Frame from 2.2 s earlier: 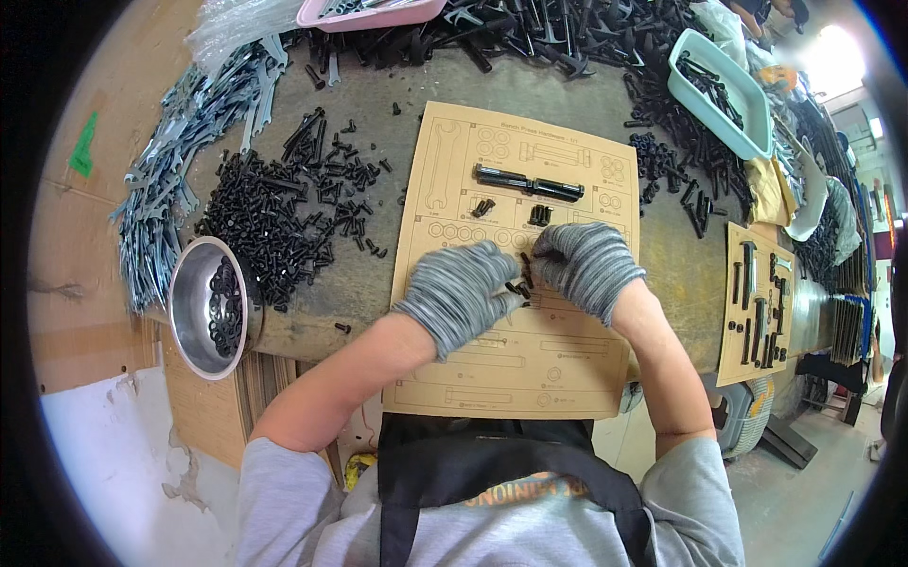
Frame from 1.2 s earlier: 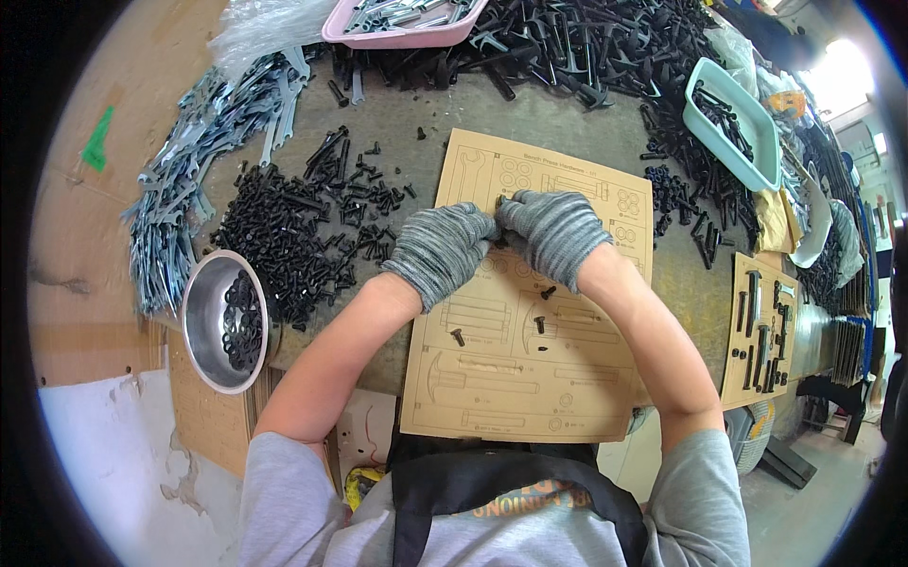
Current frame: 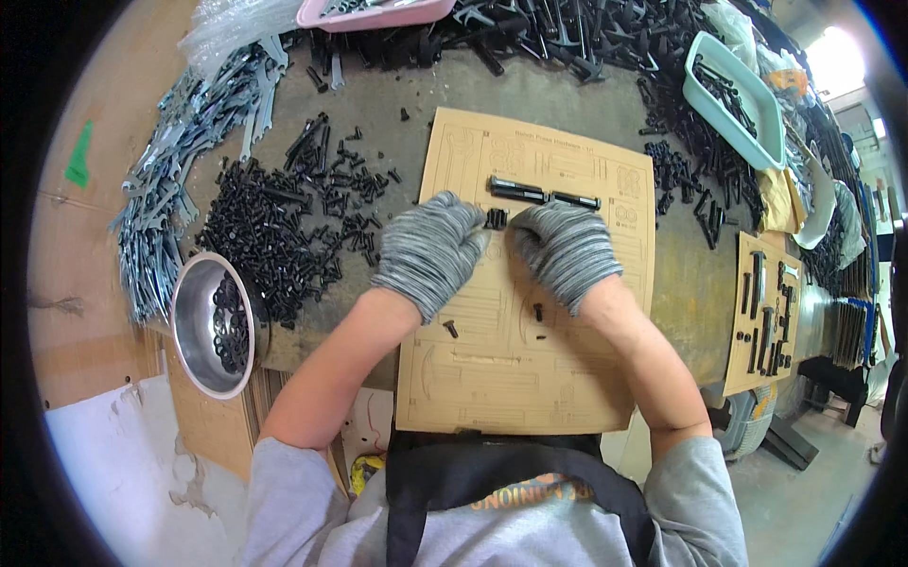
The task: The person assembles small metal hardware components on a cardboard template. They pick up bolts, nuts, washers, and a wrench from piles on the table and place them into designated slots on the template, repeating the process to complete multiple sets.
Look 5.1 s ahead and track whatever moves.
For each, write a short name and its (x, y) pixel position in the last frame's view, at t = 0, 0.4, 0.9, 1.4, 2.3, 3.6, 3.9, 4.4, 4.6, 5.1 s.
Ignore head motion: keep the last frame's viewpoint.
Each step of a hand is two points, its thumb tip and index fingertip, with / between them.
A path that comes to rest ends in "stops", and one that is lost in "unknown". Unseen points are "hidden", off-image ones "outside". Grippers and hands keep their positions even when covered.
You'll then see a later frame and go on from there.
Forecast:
silver open-end wrench: hidden hidden hidden hidden hidden (478, 281) (492, 328) (466, 225) (457, 171) (448, 182)
left hand: (479, 236)/(472, 215) (385, 313)/(385, 297) (388, 390)/(381, 380) (129, 337)/(158, 322) (300, 111)/(272, 99) (451, 214)/(527, 254) (475, 228)/(547, 294) (456, 199)/(503, 223) (455, 213)/(430, 194) (465, 224)/(431, 219)
right hand: (527, 230)/(529, 223) (526, 338)/(546, 275) (395, 277)/(381, 231) (420, 361)/(403, 338) (436, 359)/(429, 343) (526, 237)/(524, 202) (515, 259)/(508, 236) (487, 181)/(477, 162) (468, 135)/(463, 123) (463, 154)/(465, 131)

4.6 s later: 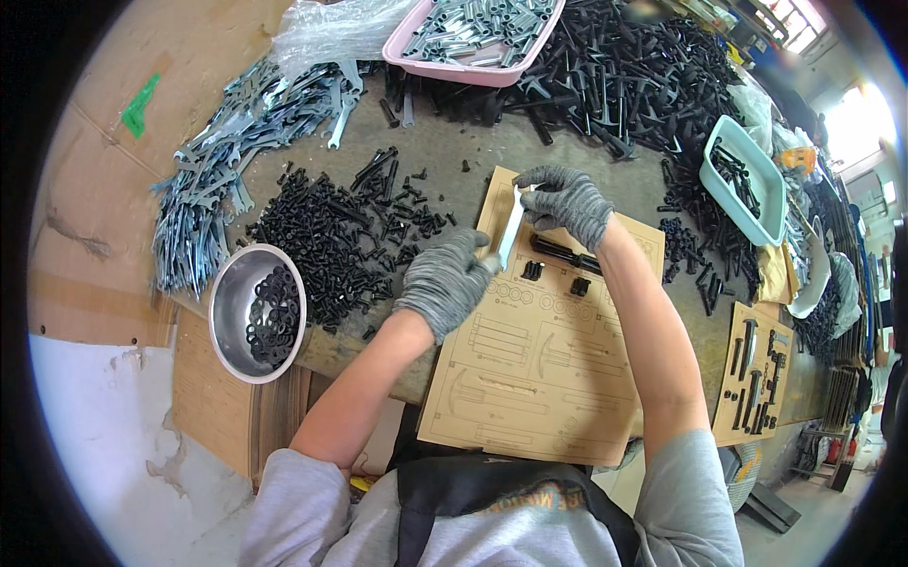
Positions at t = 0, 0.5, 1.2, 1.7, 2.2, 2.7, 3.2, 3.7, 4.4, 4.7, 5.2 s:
pair of long black bolts: hidden hidden hidden hidden hidden (577, 350) (635, 302) (641, 311) (635, 304) stops
left hand: (500, 261)/(479, 241) (504, 272)/(475, 263) (446, 101)/(425, 67) (428, 105)/(415, 89) (378, 149)/(365, 132) (555, 356)/(562, 330) (618, 293)/(624, 281) (621, 301)/(624, 285) (605, 303)/(608, 289) (498, 186)/(492, 172) (424, 131)/(408, 122)
right hand: (520, 197)/(516, 185) (510, 211)/(514, 191) (576, 260)/(575, 239) (580, 277)/(574, 256) (551, 299)/(547, 280) (570, 357)/(576, 329) (625, 324)/(631, 315) (629, 322)/(640, 311) (642, 323)/(651, 307) (668, 329)/(674, 319) (664, 324)/(665, 319)

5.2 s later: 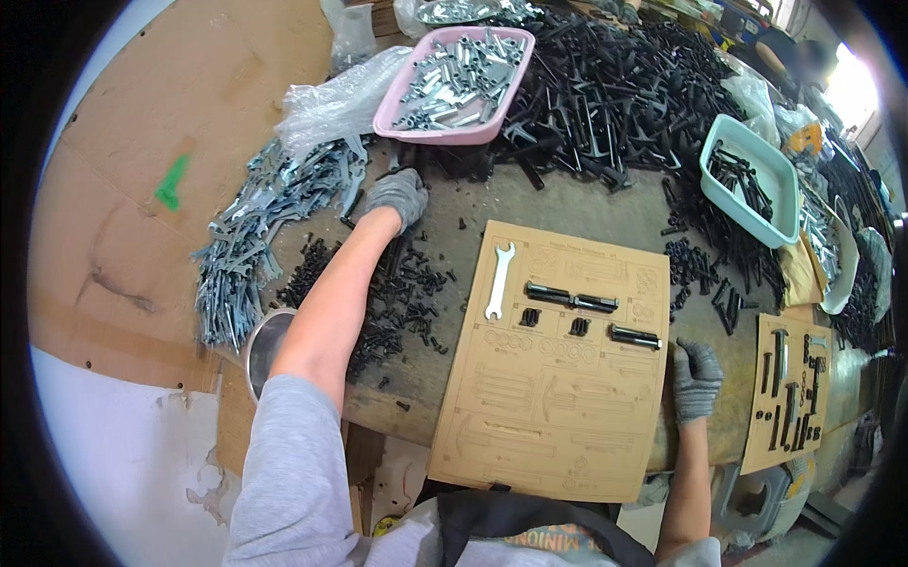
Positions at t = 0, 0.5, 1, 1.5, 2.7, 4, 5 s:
black hex bolt: hidden (514, 225) (555, 348) (513, 472) stops
left hand: (424, 193)/(410, 187) (516, 240)/(509, 222) (570, 358)/(564, 345) (508, 482)/(511, 463) (606, 365)/(602, 346) (586, 386)/(588, 369) (548, 345)/(550, 322)
right hand: (681, 351)/(683, 345) (681, 347)/(677, 340) (637, 361)/(642, 352) (530, 485)/(533, 465) (647, 369)/(653, 358) (684, 344)/(684, 340) (601, 179)/(622, 174)

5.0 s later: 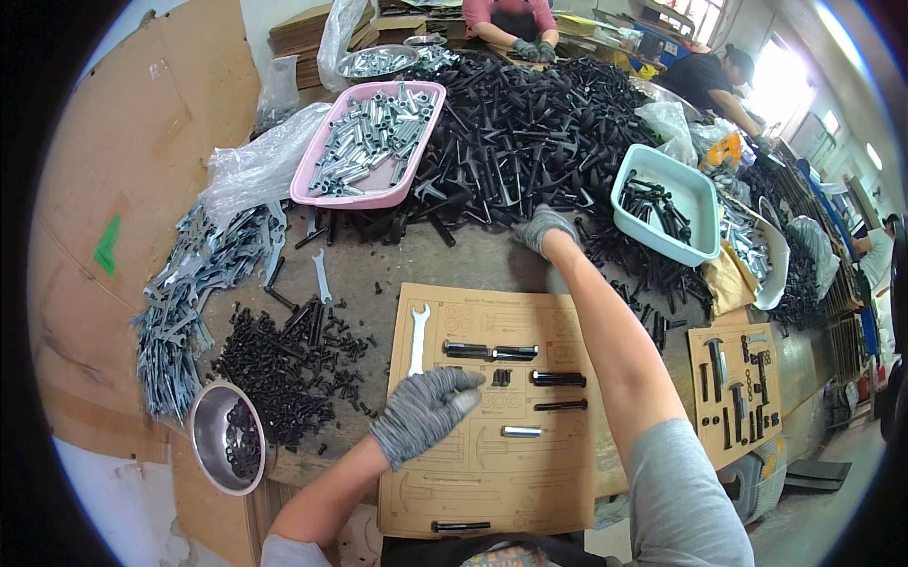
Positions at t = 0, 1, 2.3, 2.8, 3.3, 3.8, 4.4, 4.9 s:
black T-shaped anchor bolt: hidden (516, 452) (448, 495) stops
black T-shaped anchor bolt: hidden (523, 449) (487, 454) (523, 446) stops
bunch of black washers: hidden hidden hidden hidden hidden (322, 364) (462, 316) (460, 316)
black washer: hidden hidden hidden hidden hidden hidden (440, 291) (453, 352)
left hand: (474, 398)/(474, 375) (504, 467)/(490, 451) (456, 471)/(454, 441) (449, 455)/(443, 425) (266, 437)/(259, 426) (322, 370)/(323, 362) (435, 294)/(428, 293) (469, 425)/(461, 413)
right hand: (517, 226)/(538, 218) (537, 456)/(537, 434) (534, 460)/(539, 448) (599, 430)/(603, 415) (631, 402)/(631, 395) (635, 371)/(633, 364) (517, 336)/(511, 325) (490, 321)/(475, 311)

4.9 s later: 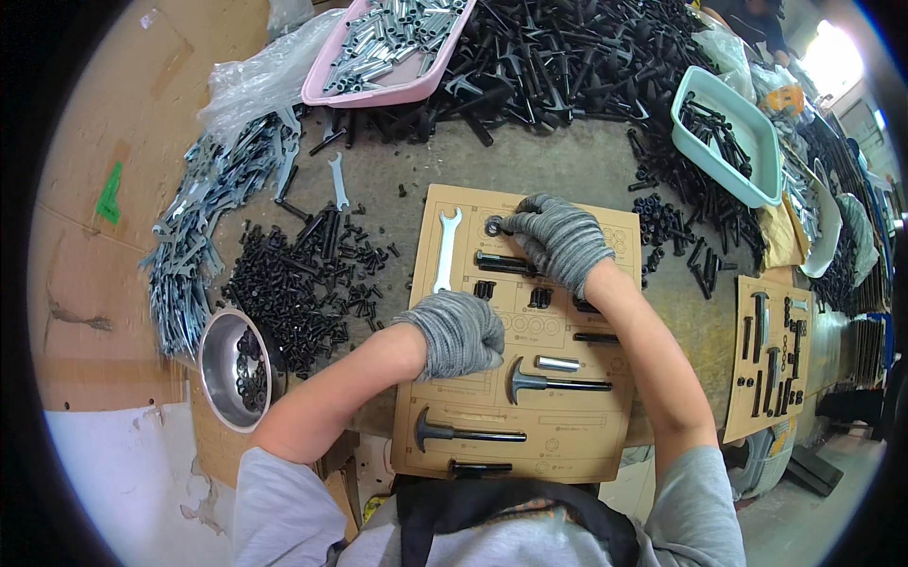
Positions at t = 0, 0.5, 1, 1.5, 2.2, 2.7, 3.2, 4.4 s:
black washer: (486, 267) (500, 347) stops
bunch of black washers: hidden hidden hidden hidden hidden (241, 349) (499, 332) (542, 328)
left hand: (498, 353)/(490, 338) (486, 241)/(488, 227) (488, 229)/(490, 213) (484, 232)/(478, 219) (261, 347)/(255, 327) (243, 347)/(239, 342) (492, 338)/(493, 326) (241, 344)/(242, 330)
right hand: (530, 233)/(513, 221) (529, 230)/(516, 216) (524, 229)/(526, 222) (504, 228)/(509, 219) (607, 288)/(602, 280) (651, 329)/(649, 314) (622, 323)/(619, 312) (623, 339)/(621, 328)

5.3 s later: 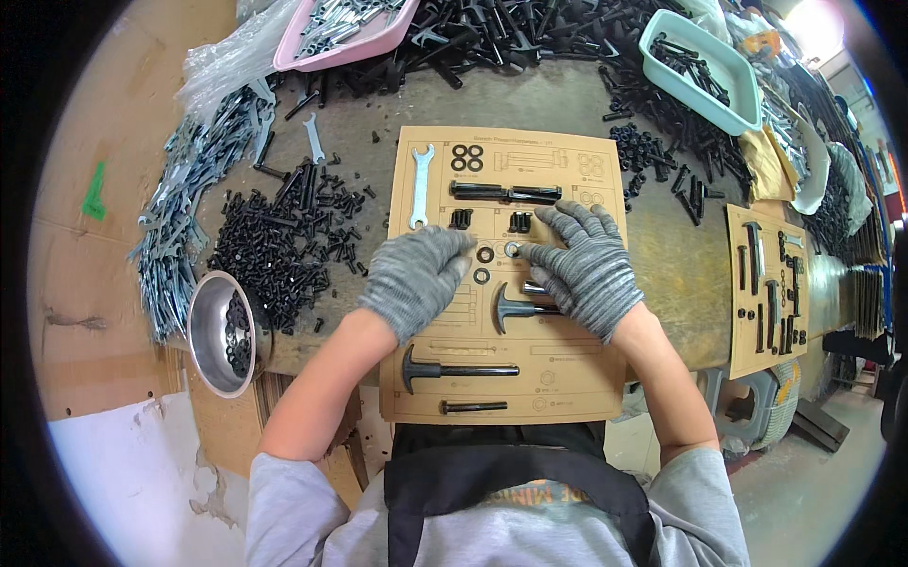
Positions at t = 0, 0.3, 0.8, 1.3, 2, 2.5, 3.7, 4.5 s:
bunch of black washers: (508, 251) (488, 256) (498, 250) (524, 250) hidden hidden (528, 248) (528, 248)
left hand: (473, 265)/(468, 248) (475, 298)/(476, 278) (480, 268)/(478, 247) (506, 271)/(505, 255) (591, 256)/(572, 245) (658, 191)/(664, 168) (690, 225)/(685, 185) (698, 225)/(692, 185)
right hand: (534, 271)/(529, 251) (504, 279)/(501, 251) (521, 275)/(516, 249) (544, 273)/(541, 249) (694, 241)/(697, 232) (680, 209)/(693, 193) (756, 112)/(758, 121) (675, 75)/(667, 68)

